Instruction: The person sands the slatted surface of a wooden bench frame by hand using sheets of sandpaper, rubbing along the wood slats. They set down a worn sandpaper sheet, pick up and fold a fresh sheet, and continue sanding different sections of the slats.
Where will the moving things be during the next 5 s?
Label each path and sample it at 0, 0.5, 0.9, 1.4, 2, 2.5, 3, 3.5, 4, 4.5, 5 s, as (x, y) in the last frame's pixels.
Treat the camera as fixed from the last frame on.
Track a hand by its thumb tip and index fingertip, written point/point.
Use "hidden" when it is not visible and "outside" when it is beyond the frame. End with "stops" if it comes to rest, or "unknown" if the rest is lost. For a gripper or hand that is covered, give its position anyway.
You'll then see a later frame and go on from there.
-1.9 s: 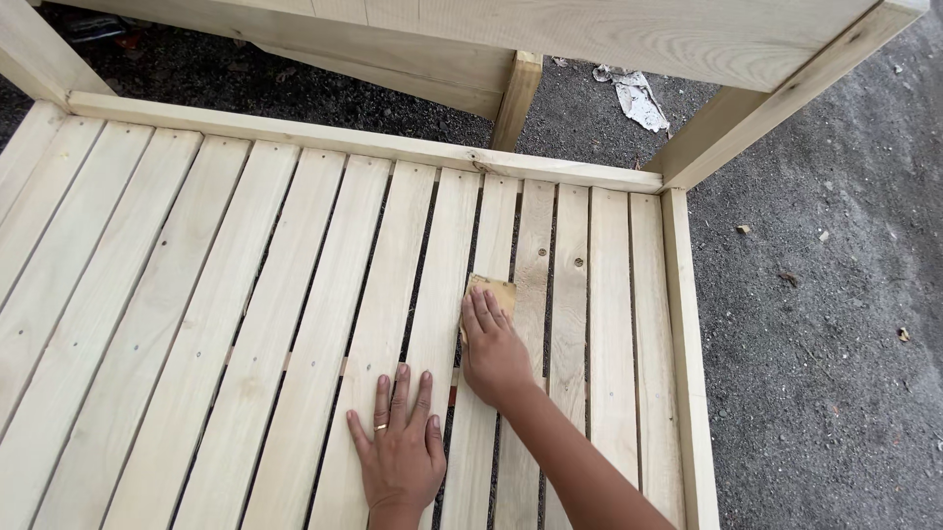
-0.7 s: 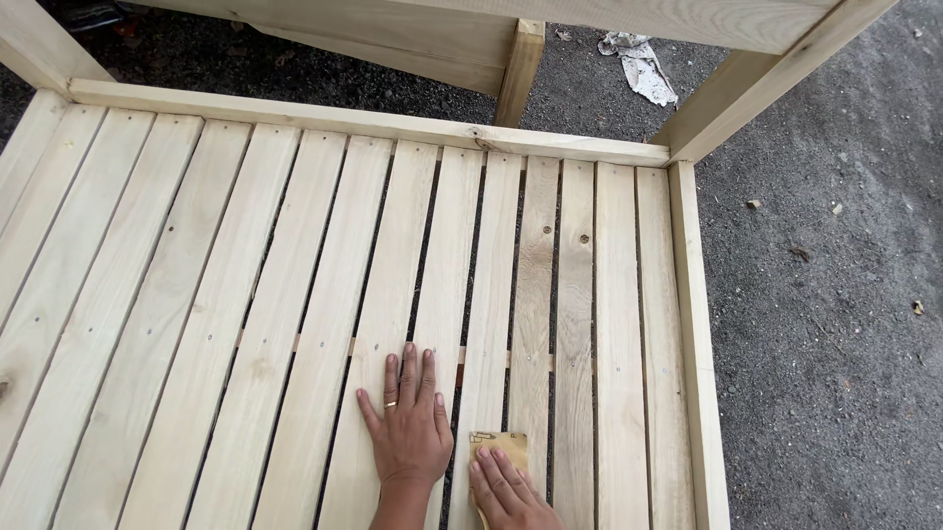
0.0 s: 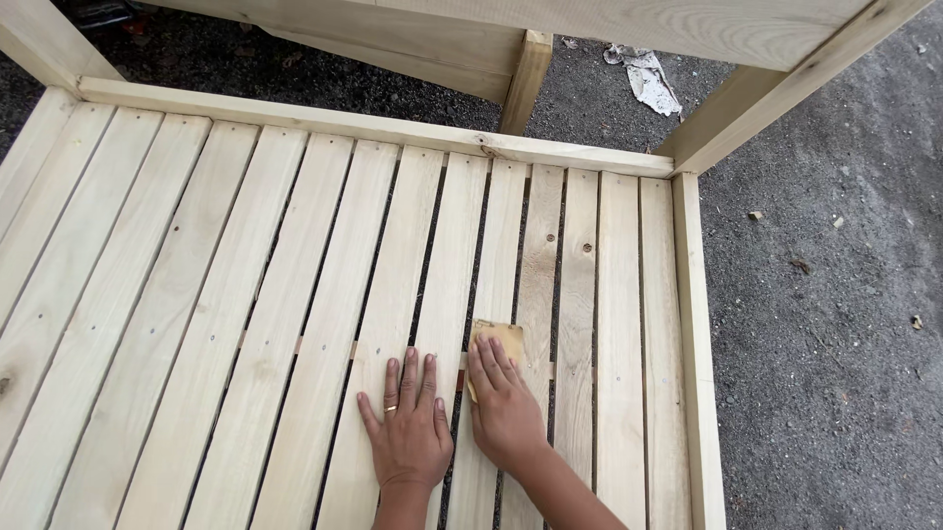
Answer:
sandpaper sheet with tan back and black grit: (497, 350) (505, 289) (495, 276) (484, 291) (473, 295) (485, 288) (518, 359) (472, 351) (468, 346) (479, 361) (507, 422)
left hand: (437, 403)/(428, 353) (442, 395)/(434, 346) (443, 394)/(435, 345) (443, 397)/(435, 348) (443, 400)/(435, 351) (440, 395)/(432, 345) (427, 386)/(421, 342) (426, 381)/(413, 338) (485, 359)/(419, 335) (445, 365)/(466, 332) (508, 422)/(497, 373)
right hand: (477, 396)/(473, 343) (528, 319)/(497, 302) (506, 307)/(495, 297) (493, 305)/(491, 295) (481, 289)/(494, 283) (505, 310)/(475, 285) (547, 358)/(536, 355) (551, 352)/(572, 325) (543, 350)/(571, 314) (538, 352)/(567, 317) (567, 363)/(579, 321)

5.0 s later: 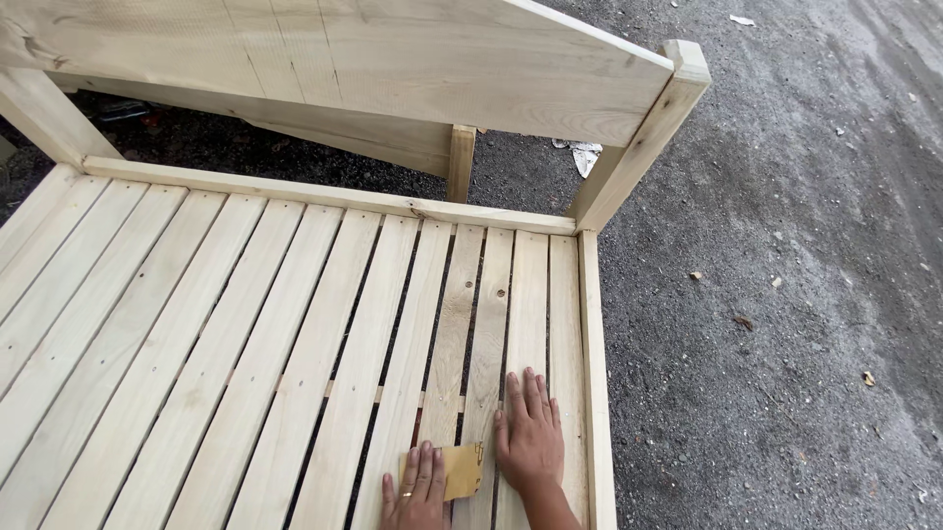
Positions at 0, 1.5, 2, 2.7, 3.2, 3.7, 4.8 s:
sandpaper sheet with tan back and black grit: (445, 473) (438, 446) (450, 376) outside (463, 336) (456, 364) (465, 298)
left hand: (445, 472)/(436, 422) (437, 472)/(441, 425) (453, 396)/(452, 363) outside (466, 357)/(465, 326) (442, 388)/(452, 354) (460, 314)/(462, 290)
right hand: (502, 411)/(514, 371) (496, 419)/(510, 379) (497, 418)/(509, 379) (495, 419)/(508, 379) (493, 425)/(505, 385) (513, 388)/(526, 356) (512, 396)/(527, 365)

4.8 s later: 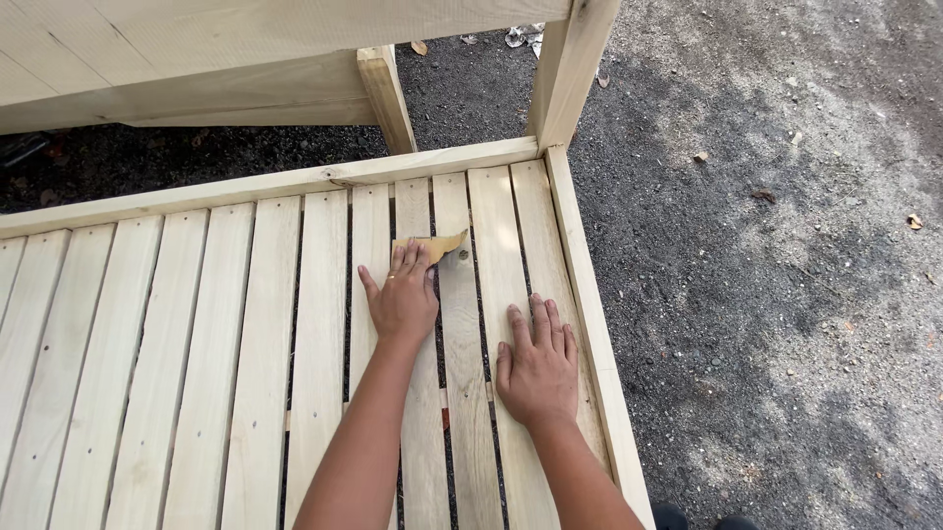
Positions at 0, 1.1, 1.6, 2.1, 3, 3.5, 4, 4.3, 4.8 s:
sandpaper sheet with tan back and black grit: (429, 249) (427, 205) (476, 336) (467, 243) (471, 242) (366, 409) (440, 193) (464, 385) (464, 221)
left hand: (427, 269)/(423, 240) (430, 224)/(425, 199) (469, 361)/(473, 328) (472, 268)/(466, 236) (455, 258)/(460, 230) (391, 449)/(394, 406) (463, 207)/(455, 178) (475, 394)/(471, 355) (479, 236)/(469, 206)
right hand: (506, 344)/(515, 306) (506, 345)/(516, 305) (518, 349)/(527, 299) (524, 352)/(536, 300) (532, 348)/(536, 302) stops

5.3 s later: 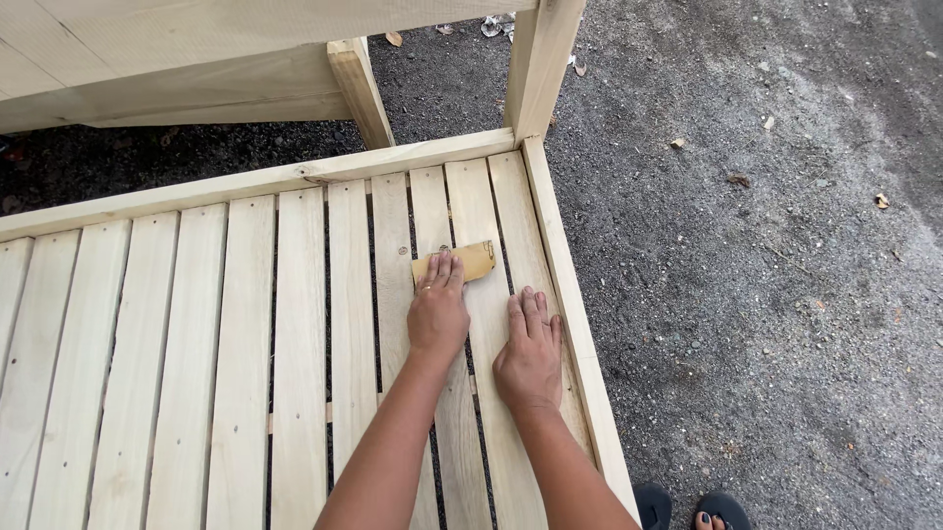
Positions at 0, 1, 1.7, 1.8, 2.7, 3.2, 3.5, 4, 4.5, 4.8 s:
sandpaper sheet with tan back and black grit: (455, 264) (498, 508) (450, 525) outside (432, 385) (432, 405) (436, 420) (470, 482) (446, 453) (443, 430)
left hand: (463, 274)/(457, 242) outside/(498, 486) (328, 475)/(311, 445) (333, 477)/(306, 437) (366, 491)/(338, 447) stops
right hand: (515, 337)/(514, 291) (539, 401)/(519, 329) outside/(443, 493) outside/(433, 505) (432, 426)/(423, 384) (429, 449)/(423, 405) (433, 454)/(426, 413) (462, 511)/(459, 482) (468, 499)/(440, 482) (453, 491)/(426, 463)

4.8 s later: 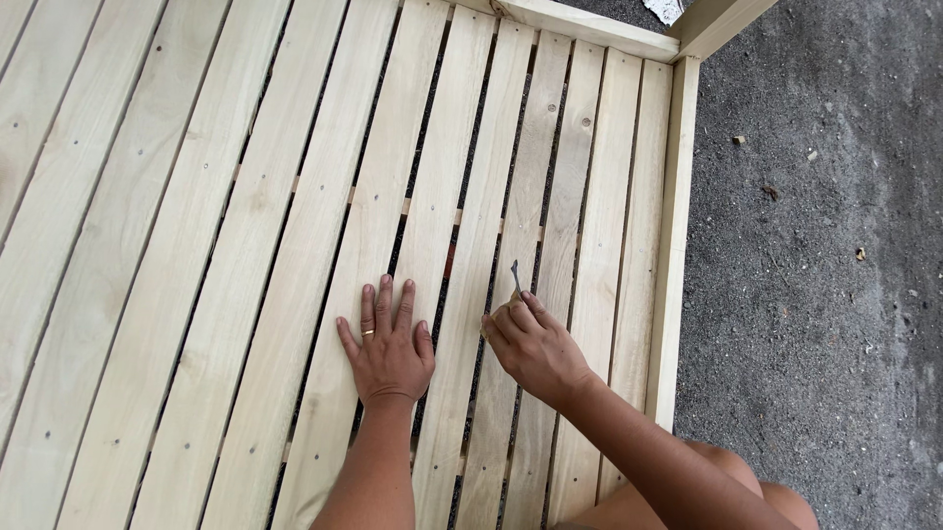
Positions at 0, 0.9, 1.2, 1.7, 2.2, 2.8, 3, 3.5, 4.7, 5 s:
sandpaper sheet with tan back and black grit: (516, 293) (506, 291) (505, 302) (501, 296) (486, 342) (492, 328) (492, 294) (487, 288) (472, 298) (464, 299)
right hand: (509, 341)/(492, 314) (490, 346)/(495, 342) (502, 355)/(502, 348) (511, 340)/(523, 337) (498, 349)/(518, 344) (502, 328)/(488, 324) (502, 312)/(488, 301) (499, 300)/(487, 285) (526, 312)/(521, 275) (511, 316)/(520, 274)

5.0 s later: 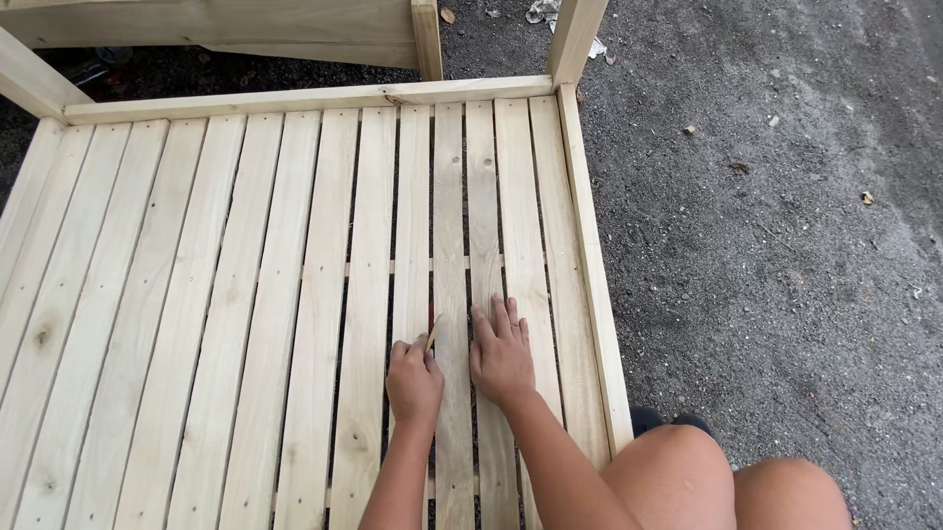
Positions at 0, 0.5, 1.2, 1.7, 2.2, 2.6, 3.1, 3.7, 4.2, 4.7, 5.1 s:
sandpaper sheet with tan back and black grit: (432, 334) (425, 336) (427, 356) (436, 311) (451, 372) (450, 370) (440, 309) (438, 279) (439, 296) (434, 314) (425, 281)
left hand: (430, 349)/(428, 326) (424, 352)/(423, 337) (425, 365)/(424, 350) (430, 347)/(432, 326) (437, 388)/(443, 362) (437, 377)/(442, 349) (436, 336)/(438, 318) (431, 305)/(430, 292) (429, 313)/(433, 295) (429, 320)/(430, 306) (425, 297)/(424, 290)
right hand: (474, 339)/(473, 299) (470, 355)/(470, 310) (472, 359)/(474, 315) (477, 359)/(479, 315) (484, 352)/(483, 310) (485, 355)/(485, 312) (483, 356)/(483, 313) (481, 357)/(481, 313) stops

